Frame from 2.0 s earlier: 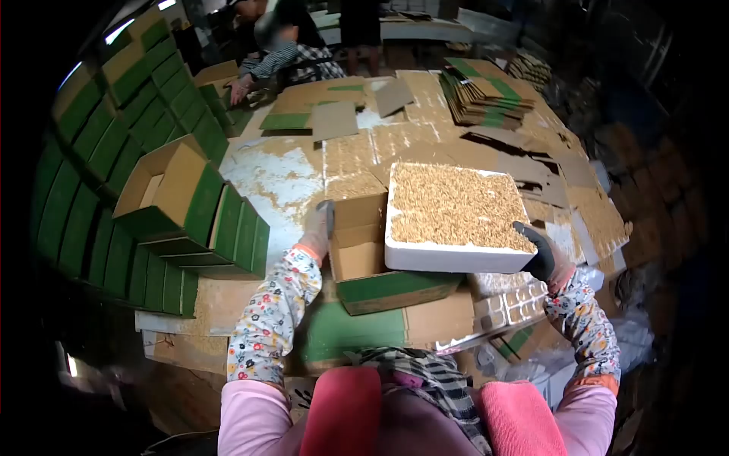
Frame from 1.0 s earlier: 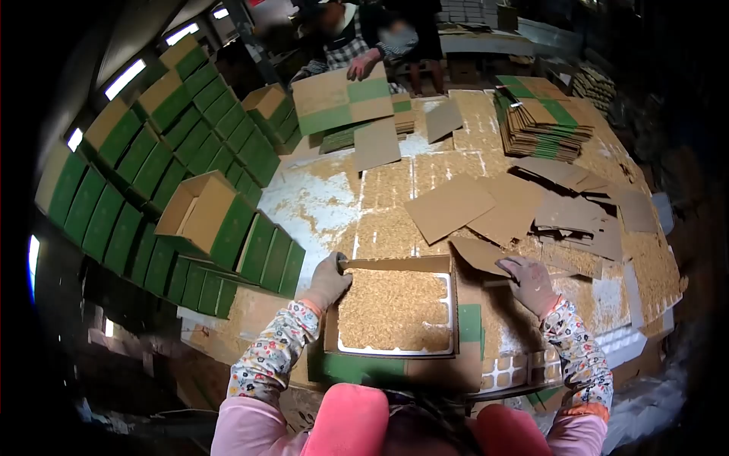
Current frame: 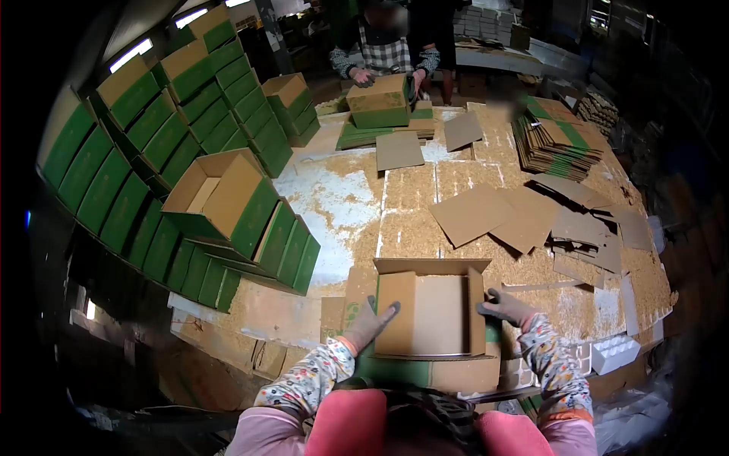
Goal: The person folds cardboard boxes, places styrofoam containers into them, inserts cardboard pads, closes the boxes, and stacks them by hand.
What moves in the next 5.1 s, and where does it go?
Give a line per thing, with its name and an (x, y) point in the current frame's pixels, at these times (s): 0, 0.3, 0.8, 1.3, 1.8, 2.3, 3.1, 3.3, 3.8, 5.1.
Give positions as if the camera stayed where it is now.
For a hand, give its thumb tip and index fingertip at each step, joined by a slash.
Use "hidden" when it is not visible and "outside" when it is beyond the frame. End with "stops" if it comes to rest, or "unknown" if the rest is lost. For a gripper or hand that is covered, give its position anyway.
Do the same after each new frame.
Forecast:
green and brown cardboard box: (431, 310) (424, 311) (260, 154) (201, 177) stops
green and brown cardboard box: hidden hidden (377, 327) (377, 327) (420, 289) (444, 305) (433, 317) (447, 320) (424, 327) (434, 315)
white foam tray of husks: (547, 310) (547, 310) (547, 310) (547, 310) (547, 310) (547, 310) (547, 310) (547, 310) (547, 310) (435, 309)
brown cardboard pad: (439, 313) (420, 314) (244, 126) hidden hidden hidden hidden hidden hidden hidden
left hand: (391, 309)/(372, 298) (383, 304)/(376, 302) (171, 227)/(179, 222) (210, 262)/(214, 259) (339, 270)/(332, 263) (387, 309)/(376, 301) (389, 305)/(394, 307) (373, 346)/(374, 315) (371, 296)/(372, 274) (388, 267)/(390, 255)
right hand: (483, 303)/(480, 294) (466, 312)/(467, 304) (300, 181)/(305, 167) (371, 272)/(388, 260) (522, 287)/(518, 282) (511, 268)/(523, 257) (502, 312)/(477, 307) (525, 285)/(494, 287) (530, 279)/(536, 288) (477, 309)/(483, 294)

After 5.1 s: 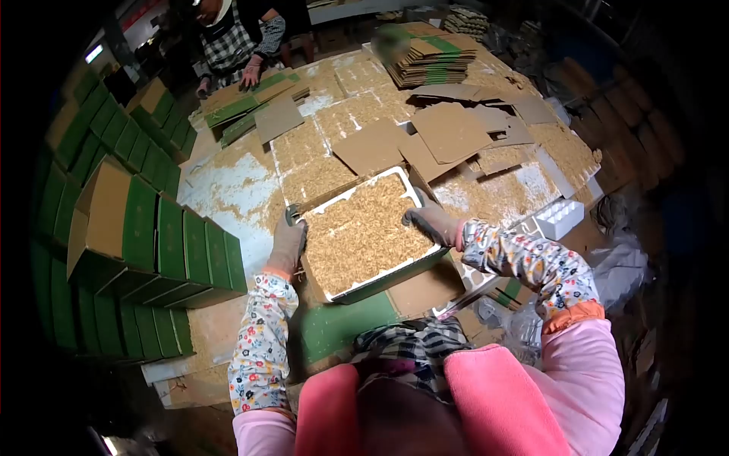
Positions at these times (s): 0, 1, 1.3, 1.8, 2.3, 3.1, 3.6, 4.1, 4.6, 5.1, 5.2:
green and brown cardboard box: (367, 242) (370, 237) (360, 242) (374, 241) (335, 221) (169, 227) (91, 232) stops
green and brown cardboard box: (376, 310) (376, 310) (376, 310) (376, 310) (376, 310) (376, 310) (357, 244) (349, 253) (348, 250) (339, 278) (347, 271)
white foam tray of husks: (364, 234) (362, 258) hidden hidden hidden hidden hidden hidden hidden hidden hidden
brown cardboard pad: (371, 148) (368, 195) (364, 230) (375, 244) (333, 203) hidden hidden hidden hidden hidden hidden
left hand: (303, 217)/(300, 207) (299, 207)/(291, 207) (350, 275)/(345, 251) (327, 254)/(308, 251) (235, 271)/(238, 265) (115, 301)/(113, 298) (275, 243)/(266, 241) (267, 252)/(264, 248) (375, 296)/(363, 280) (311, 264)/(274, 265) (306, 272)/(288, 272)
right hand: (403, 213)/(402, 200) (376, 213)/(366, 204) (369, 276)/(360, 246) (423, 215)/(415, 203) (388, 208)/(377, 206) (224, 222)/(238, 217) (436, 176)/(436, 175) (456, 153)/(455, 147) (382, 191)/(398, 158) (380, 275)/(358, 233) (406, 240)/(402, 207)

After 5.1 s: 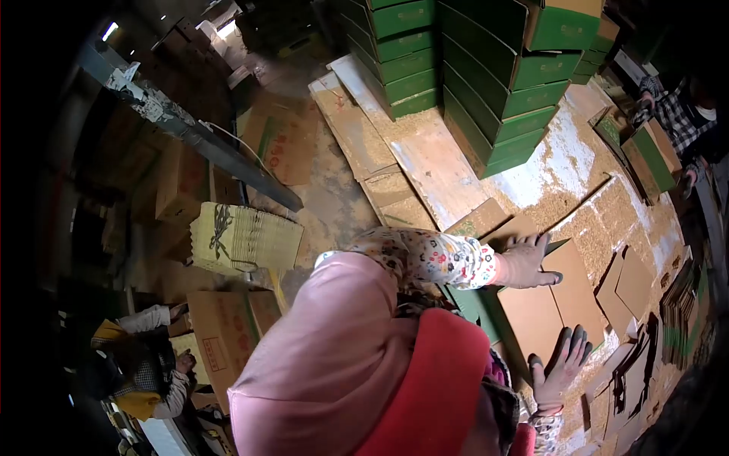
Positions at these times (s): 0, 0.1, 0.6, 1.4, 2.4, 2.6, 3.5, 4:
green and brown cardboard box: (547, 310) (545, 311) (531, 300) (525, 294) (555, 297) (544, 334) (558, 305) (569, 316)
white foam tray of husks: (601, 416) (601, 416) (601, 416) (606, 334) (618, 330) (606, 315) (558, 310) hidden
brown cardboard pad: (618, 303) (618, 303) (618, 303) hidden hidden hidden (629, 339) (578, 319)
left hand: (559, 281)/(544, 232) (556, 281)/(537, 246) (538, 237)/(552, 215) (549, 238)/(559, 225) (576, 224)/(572, 228) (593, 232)/(587, 241) (574, 247)/(575, 238) (566, 309)/(577, 291)
right hand: (553, 352)/(589, 326) (568, 360)/(595, 352) (583, 327)/(584, 329) (595, 325)/(579, 332) (614, 386)/(618, 372) (626, 350)/(617, 345) (624, 349)/(623, 348) (538, 353)/(541, 337)

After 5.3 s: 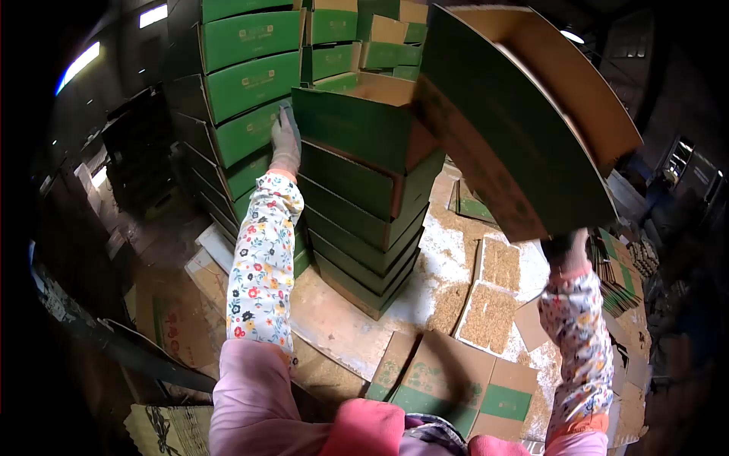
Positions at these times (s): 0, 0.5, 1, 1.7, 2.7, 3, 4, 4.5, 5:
green and brown cardboard box: (524, 120) (386, 108) stops
green and brown cardboard box: (461, 388) (461, 388) (536, 375) (568, 394) (547, 394) (520, 399) (521, 396) (520, 386) (514, 393)
white foam tray of husks: (487, 319) (487, 319) (487, 319) (487, 319) (487, 319) (487, 319) (485, 295) (522, 295) (540, 375)
left hand: (282, 108)/(284, 108) (345, 212)/(332, 195) (475, 325)/(464, 314) (528, 397)/(510, 382) (504, 390)/(504, 372) (466, 348)/(465, 323) (466, 295)/(461, 300) (496, 284)/(497, 283) (531, 351)/(527, 339)
right hand: (547, 213)/(545, 191) (496, 309)/(501, 301) (576, 389)/(582, 379) (579, 377)/(599, 370) (589, 387)/(568, 386) (549, 400)/(554, 391) (556, 395)/(556, 389) (557, 376)/(552, 375) (561, 361)/(551, 363)

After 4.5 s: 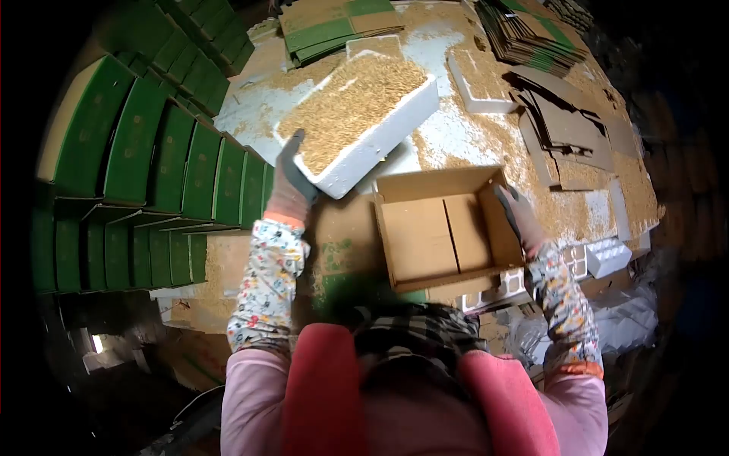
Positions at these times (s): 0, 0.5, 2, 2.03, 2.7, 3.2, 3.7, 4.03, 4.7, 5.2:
green and brown cardboard box: (447, 228) (438, 244) (430, 232) (430, 232) (201, 6) (125, 88) (102, 130) stops
green and brown cardboard box: (359, 262) (359, 262) (359, 262) (359, 262) (359, 262) (359, 262) (406, 210) (418, 193) (400, 243) (408, 227)
white foam tray of husks: (357, 120) (459, 215) hidden hidden hidden hidden hidden hidden hidden hidden
left hand: (304, 135)/(317, 127) (401, 198)/(394, 178) (360, 217)/(358, 200) (341, 211)/(336, 196) unknown
right hand: (499, 190)/(495, 188) (494, 167)/(484, 172) (505, 205)/(492, 181) (518, 197)/(508, 171) outside unknown

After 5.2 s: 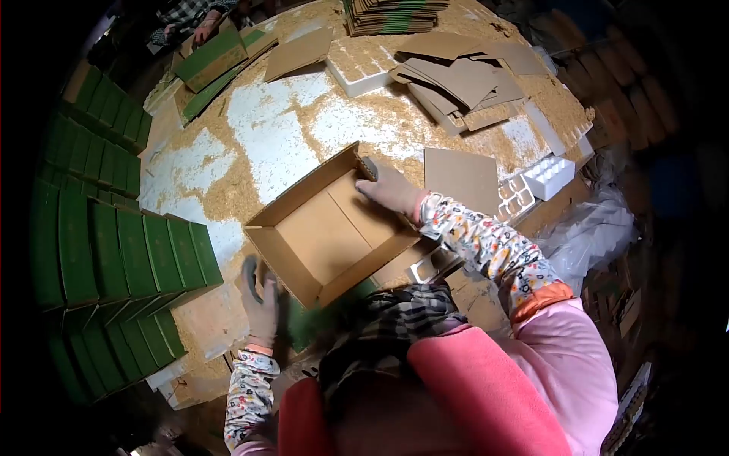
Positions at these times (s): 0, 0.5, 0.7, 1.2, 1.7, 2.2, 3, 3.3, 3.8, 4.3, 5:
green and brown cardboard box: (330, 228) (327, 229) (326, 228) (323, 218) (349, 235) (327, 227) (323, 238) (323, 238) (328, 233) hidden hidden
white foam tray of husks: (487, 123) (487, 123) (478, 116) (382, 129) (334, 193) (340, 226) hidden hidden hidden hidden hidden
brown cardboard pad: (461, 180) (461, 180) (461, 180) (461, 180) (461, 180) (461, 180) (325, 234) (336, 227) (333, 226) hidden hidden
left hand: (278, 280)/(251, 256) (257, 232)/(245, 216) (260, 230)/(246, 215) (238, 196)/(251, 193) (243, 197)/(264, 189) (263, 227)/(244, 209) (306, 277)/(283, 240) (322, 267)/(304, 238) (294, 255)/(279, 258) unknown
right hand: (352, 188)/(368, 156) (456, 115)/(473, 125) (459, 105)/(474, 113) (457, 142)/(440, 130) (388, 194)/(381, 137) (426, 226)/(432, 183) (372, 262)/(364, 256) (345, 223)/(333, 205) (355, 206)/(353, 185) (117, 44)/(112, 72) unknown

